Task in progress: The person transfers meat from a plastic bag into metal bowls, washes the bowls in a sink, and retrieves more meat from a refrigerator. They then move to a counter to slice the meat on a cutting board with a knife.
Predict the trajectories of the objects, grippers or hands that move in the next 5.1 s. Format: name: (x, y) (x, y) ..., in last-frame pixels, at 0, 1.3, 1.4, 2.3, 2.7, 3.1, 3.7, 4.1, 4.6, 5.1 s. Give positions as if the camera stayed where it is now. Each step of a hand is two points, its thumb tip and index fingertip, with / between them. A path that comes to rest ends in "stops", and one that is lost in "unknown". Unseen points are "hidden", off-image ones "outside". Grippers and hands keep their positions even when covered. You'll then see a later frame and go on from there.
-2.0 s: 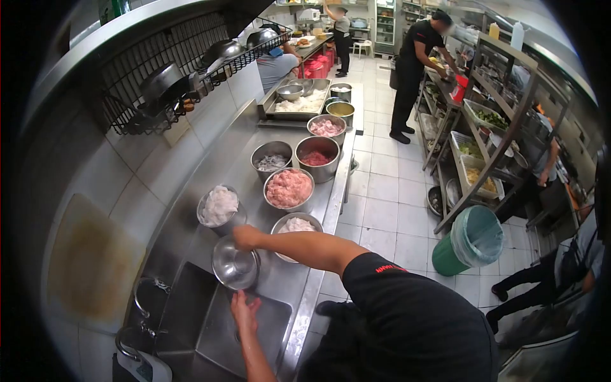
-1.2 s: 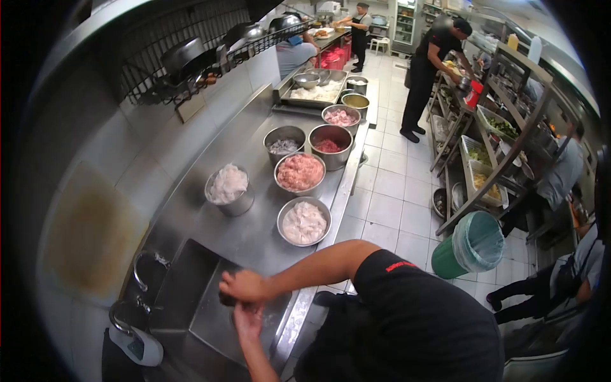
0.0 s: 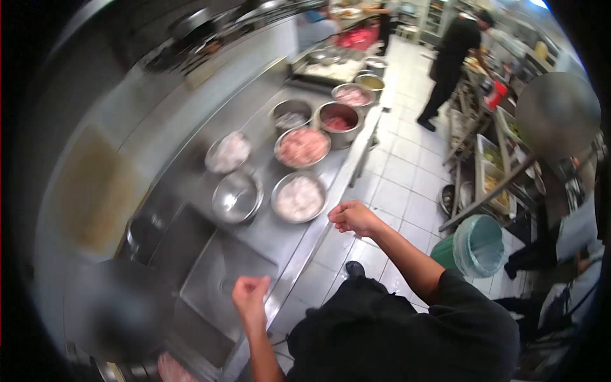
small steel bowl: (259, 7) (259, 7) (259, 7) (253, 7) (255, 7) (256, 5) (259, 6) (258, 6) outside (397, 15)
left hand: (267, 279)/(261, 284) (399, 129)/(389, 121) (385, 133)/(374, 127) (287, 188)/(278, 187) (315, 156)/(307, 156) (321, 161)/(314, 162) (316, 162)/(309, 164) (311, 159)/(305, 162) (322, 133)/(311, 135) (390, 78)/(387, 75)
right hand: (333, 218)/(332, 216) (432, 153)/(431, 154) (420, 130)/(420, 131) (270, 10)/(269, 8) (270, 10)/(269, 8) (269, 9)/(264, 8) (276, 4)/(277, 5) (278, 5)/(278, 5) outside (412, 24)/(411, 25)

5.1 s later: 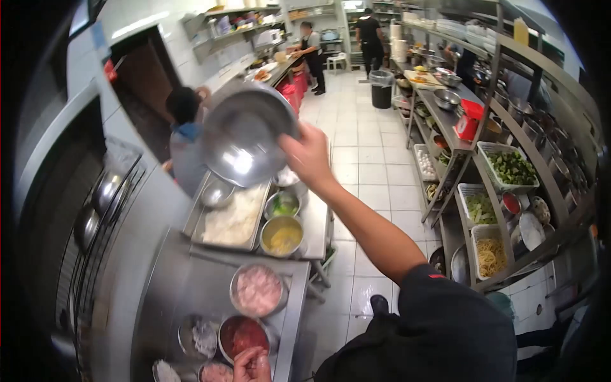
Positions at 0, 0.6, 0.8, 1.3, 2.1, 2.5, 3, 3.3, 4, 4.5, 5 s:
small steel bowl: (248, 134) (441, 188) (422, 166) (436, 159) (424, 91) (438, 91) stops
chef's knife with yellow handle: hidden (425, 82) (425, 82) (425, 82) (425, 82) (425, 82) (425, 82) (427, 82) (422, 78) (413, 77) (415, 80)
left hand: (261, 355)/(257, 348) (382, 171)/(380, 168) (377, 149)/(375, 148) (385, 89)/(384, 89) (353, 89)/(352, 89) (368, 64)/(368, 64) (401, 64)/(401, 63) (408, 70)/(411, 67) (415, 74)/(422, 71) stops
right hand: (287, 141)/(287, 138) (448, 196)/(451, 197) (432, 170)/(435, 172) (439, 159)/(441, 161) (423, 90)/(424, 92) (423, 87)/(423, 89) (416, 77)/(420, 79) (416, 77)/(423, 78) (412, 72)/(417, 74) (405, 71)/(409, 73) (407, 74)/(411, 75)

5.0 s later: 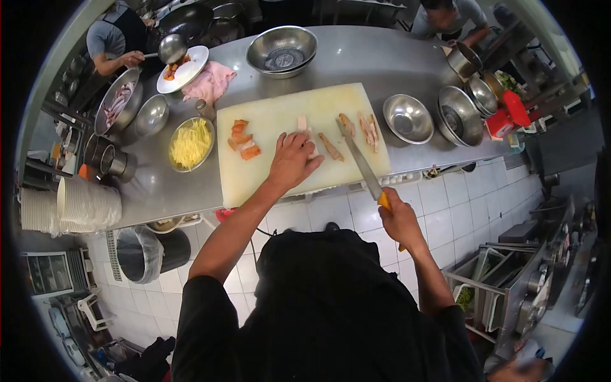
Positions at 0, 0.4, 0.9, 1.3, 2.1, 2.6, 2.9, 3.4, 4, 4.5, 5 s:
chef's knife with yellow handle: (370, 180) (360, 178) (360, 170) (356, 175) (353, 183) (356, 178) (359, 163) (351, 179) (351, 162) (352, 182) (364, 173)
bunch of pork belly slices: (304, 151) (304, 152) (306, 151) (302, 153) (291, 150) (291, 150) (305, 150) (299, 152) (304, 149) (309, 151) (303, 151)
left hand: (318, 160)/(312, 150) (326, 154)/(325, 147) (311, 154)/(309, 147) (318, 154)/(318, 146) (335, 128)/(335, 120) (342, 132)/(342, 125) (307, 136)/(307, 133) (324, 132)/(325, 133) (327, 137)/(328, 136) (313, 152)/(313, 145) (329, 148)/(329, 142)
right hand: (384, 209)/(384, 191) (371, 209)/(377, 195) (364, 208)/(370, 197) (362, 208)/(369, 195) (357, 208)/(366, 202) (360, 206)/(368, 196) (359, 200)/(368, 191) (354, 206)/(363, 202) (353, 188)/(362, 178) (362, 211)/(369, 201) (371, 202)/(379, 195)

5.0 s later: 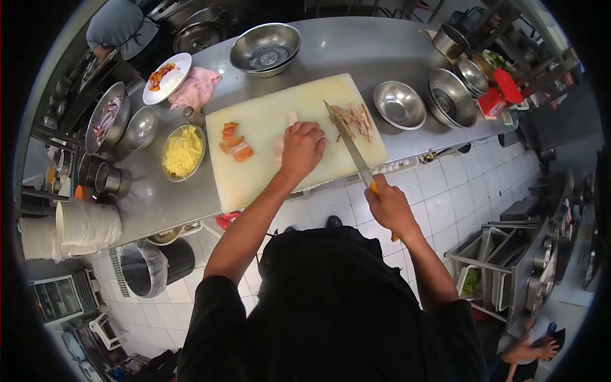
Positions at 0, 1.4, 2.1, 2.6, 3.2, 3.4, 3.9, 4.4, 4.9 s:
chef's knife with yellow handle: (360, 164) (343, 172) (336, 167) (344, 174) (343, 178) (341, 174) (351, 159) (349, 185) (364, 177)
left hand: (322, 142)/(322, 136) (307, 134)/(308, 132) (310, 133)/(311, 132) (305, 133)/(306, 132) (309, 134)/(309, 134) (310, 134)/(310, 135) (310, 134)/(311, 133) (308, 143)/(309, 133) (308, 137)/(313, 128)
right hand: (370, 193)/(377, 185) (351, 199)/(361, 187) (340, 194)/(351, 182) (351, 201)/(361, 189) (348, 208)/(359, 198) (345, 203)/(357, 194) (356, 186)/(367, 178) (359, 210)/(368, 203) (372, 202)/(380, 194)

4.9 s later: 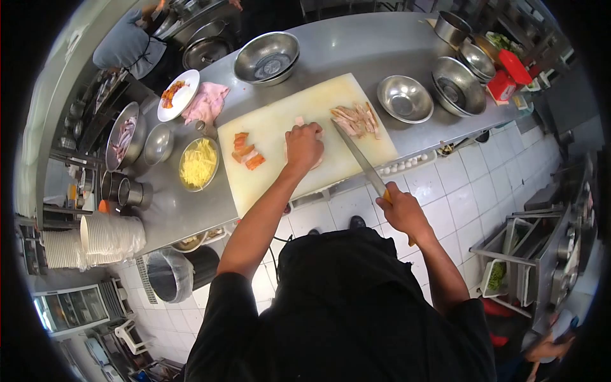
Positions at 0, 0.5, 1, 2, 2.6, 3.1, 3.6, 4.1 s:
chef's knife with yellow handle: (371, 175) (369, 175) (360, 180) (347, 154) (364, 164) (367, 164) (375, 162) (377, 162)
left hand: (314, 140)/(318, 131) (324, 142)/(326, 141) (325, 142)/(328, 142) (323, 140)/(325, 141) (336, 131)/(338, 129) (342, 131)/(342, 129) (345, 120)/(345, 119) (337, 120)/(338, 115)
right hand: (381, 200)/(389, 191) (381, 201)/(388, 192) (370, 209)/(378, 200) (351, 175)/(362, 169) (370, 184)/(376, 182) (374, 182)/(377, 184) (386, 182)/(385, 190) (391, 186)/(387, 193)

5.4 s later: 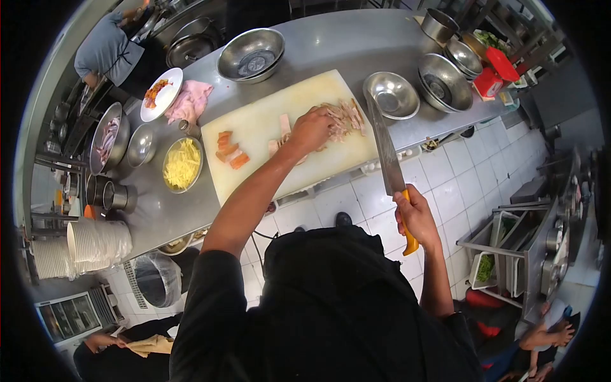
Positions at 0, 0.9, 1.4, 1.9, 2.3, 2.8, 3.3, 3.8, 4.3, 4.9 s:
chef's knife with yellow handle: (390, 170) (388, 171) (402, 163) (418, 153) (419, 147) (407, 143) (358, 145) (315, 154) (312, 158) (313, 139)
bunch of pork belly slices: (282, 147) (282, 147) (282, 147) (282, 147) (282, 147) (282, 147) (282, 147) (282, 147) (290, 152) (295, 147)
small pork scrap: hidden (321, 109) (325, 97) (335, 87) (323, 74) (213, 83) (117, 231) hidden hidden hidden
left hand: (329, 130)/(333, 125) (326, 114)/(324, 109) (326, 102)/(324, 96) (332, 94)/(332, 90) (321, 79)/(318, 76) (214, 89)/(210, 87) (114, 234)/(113, 233) (111, 286)/(106, 298) (286, 156)/(285, 151) (300, 133)/(301, 132)
right hand: (398, 193)/(397, 201) (395, 193)/(395, 200) (409, 185)/(407, 192) (424, 173)/(424, 181) (427, 168)/(425, 176) (416, 164)/(415, 170) (376, 168)/(376, 171) (329, 178)/(332, 182) (321, 181)/(328, 178) (318, 152)/(325, 147)

